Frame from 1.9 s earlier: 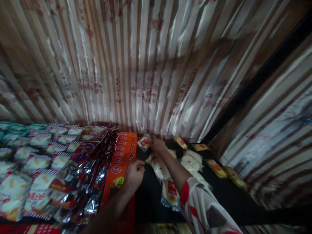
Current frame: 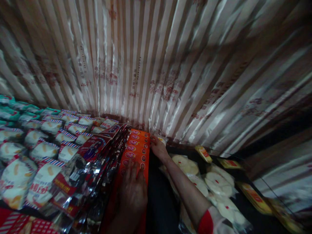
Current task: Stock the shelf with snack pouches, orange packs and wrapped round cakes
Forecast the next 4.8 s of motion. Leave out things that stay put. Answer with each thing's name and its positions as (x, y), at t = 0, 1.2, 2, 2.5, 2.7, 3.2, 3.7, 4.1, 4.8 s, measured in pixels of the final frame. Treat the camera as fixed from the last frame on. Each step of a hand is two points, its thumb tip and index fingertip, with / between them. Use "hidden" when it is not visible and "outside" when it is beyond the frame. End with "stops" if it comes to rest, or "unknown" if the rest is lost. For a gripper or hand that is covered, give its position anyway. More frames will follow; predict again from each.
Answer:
orange snack pack: (131, 170) (131, 170) (130, 171) (126, 178) (128, 180) (128, 175) stops
left hand: (142, 179)/(144, 169) (146, 184)/(143, 169) (146, 183)/(143, 170) (152, 192)/(149, 177) (150, 193)/(151, 179) (161, 187)/(160, 173) (162, 154)/(164, 150) (163, 153)/(163, 149) (175, 168)/(175, 163)
right hand: (152, 144)/(149, 136) (145, 144)/(143, 140) (136, 147)/(133, 143) (163, 147)/(160, 142) (167, 157)/(163, 154) (172, 177)/(170, 166) (168, 152)/(164, 146) (166, 148)/(160, 142) (193, 167)/(188, 160)

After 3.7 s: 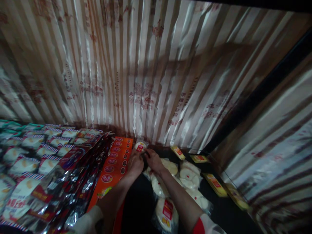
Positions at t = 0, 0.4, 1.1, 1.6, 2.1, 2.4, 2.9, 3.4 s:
wrapped round cake: (166, 165) (166, 165) (158, 165) (159, 163) (167, 155) (156, 154) (147, 159) (143, 169)
left hand: (139, 156)/(142, 152) (141, 155)/(142, 152) (151, 167)/(151, 163) (161, 179)/(162, 172) (172, 178)/(166, 158) (157, 166)/(157, 158) (142, 168)/(144, 163) unknown
right hand: (146, 154)/(143, 149) (145, 150)/(140, 146) (165, 164)/(163, 158) (167, 166)/(169, 155) (177, 155)/(178, 146) (166, 155)/(165, 146) (156, 168)/(161, 155) (152, 170)/(148, 167)

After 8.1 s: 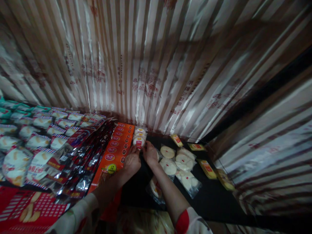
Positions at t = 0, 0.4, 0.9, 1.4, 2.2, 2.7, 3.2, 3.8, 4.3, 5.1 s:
wrapped round cake: hidden (149, 156) (147, 166) (140, 168) (139, 152) (139, 149) stops
wrapped round cake: (156, 190) (156, 190) (156, 190) (156, 190) (156, 190) (156, 190) (156, 190) (164, 201) (159, 232) (148, 199)
left hand: (137, 157)/(141, 148) (140, 161)/(145, 156) (142, 169)/(143, 162) (137, 164)/(138, 160) (136, 165)/(140, 154) (136, 164)/(141, 152) (137, 165)/(140, 153) (161, 218)/(165, 201) (150, 219)/(163, 217) (139, 183)/(142, 180)
right hand: (145, 148)/(145, 142) (147, 161)/(147, 154) (147, 174)/(143, 172) (149, 171)/(150, 162) (144, 154)/(145, 148) (144, 151)/(145, 146) (147, 156)/(148, 149) (169, 208)/(168, 195) (173, 214)/(171, 198) (153, 194)/(152, 189)

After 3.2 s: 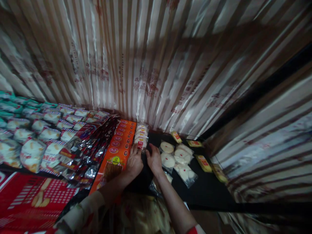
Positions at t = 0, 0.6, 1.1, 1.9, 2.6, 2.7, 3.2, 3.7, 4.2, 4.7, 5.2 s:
wrapped round cake: (158, 184) (163, 185) (157, 203) (149, 178) (142, 153) (142, 152) (142, 149) (141, 150) (140, 146) stops
wrapped round cake: (168, 161) (168, 161) (168, 161) (168, 161) (168, 161) (168, 161) (168, 161) (168, 161) (165, 167) (160, 190) (153, 180)
left hand: (138, 158)/(141, 148) (160, 203)/(164, 189) (150, 203)/(161, 201) (141, 172)/(143, 170) (135, 156)/(135, 145) (135, 155)/(136, 144) (136, 160)/(140, 151) (136, 162)/(141, 150) (145, 182)/(152, 171) (152, 190)/(157, 181) (148, 179)/(149, 178)
right hand: (148, 150)/(149, 145) (167, 195)/(167, 184) (170, 198)/(169, 186) (154, 181)/(153, 178) (146, 155)/(145, 155) (145, 154)/(145, 153) (145, 150)/(146, 149) (150, 154)/(150, 148) (167, 177)/(163, 175) (170, 197)/(169, 200) (160, 193)/(157, 184)

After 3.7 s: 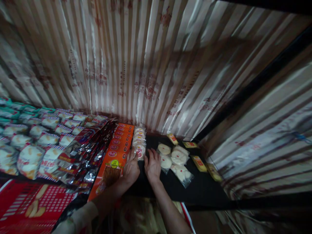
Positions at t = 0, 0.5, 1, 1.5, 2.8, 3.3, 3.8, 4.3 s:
wrapped round cake: (165, 162) (163, 168) (158, 191) (151, 182) (139, 160) (139, 158) (138, 157) (138, 154)
left hand: (134, 164)/(139, 153) (144, 183)/(150, 173) (150, 191)/(155, 181) (146, 181)/(147, 179) (134, 168)/(135, 155) (135, 170)/(135, 157) (136, 170)/(137, 156) (137, 170)/(138, 156)
right hand: (147, 156)/(148, 150) (165, 177)/(161, 176) (167, 195)/(166, 199) (158, 193)/(155, 185) (144, 161)/(145, 158) (144, 160)/(145, 156) (143, 157)/(146, 154) (142, 153)/(146, 150)

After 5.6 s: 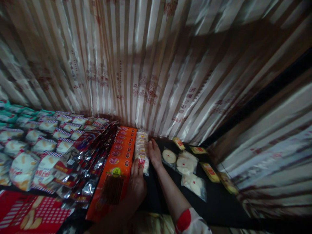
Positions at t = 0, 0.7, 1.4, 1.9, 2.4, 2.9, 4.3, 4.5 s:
wrapped round cake: (169, 157) (165, 182) (165, 204) (162, 215) (151, 203) (145, 181) (141, 172) (141, 172)
left hand: (139, 179)/(142, 163) (149, 205)/(153, 189) (145, 220)/(149, 200) (152, 206)/(151, 200) (146, 207)/(145, 206) (141, 207)/(145, 198) (141, 205)/(146, 190) (143, 211)/(150, 196)
right hand: (150, 142)/(152, 140) (157, 199)/(156, 184) (175, 220)/(169, 206) (174, 218)/(172, 209) (160, 217)/(159, 209) (151, 181)/(149, 175) (185, 171)/(190, 164) (187, 172)/(188, 165)

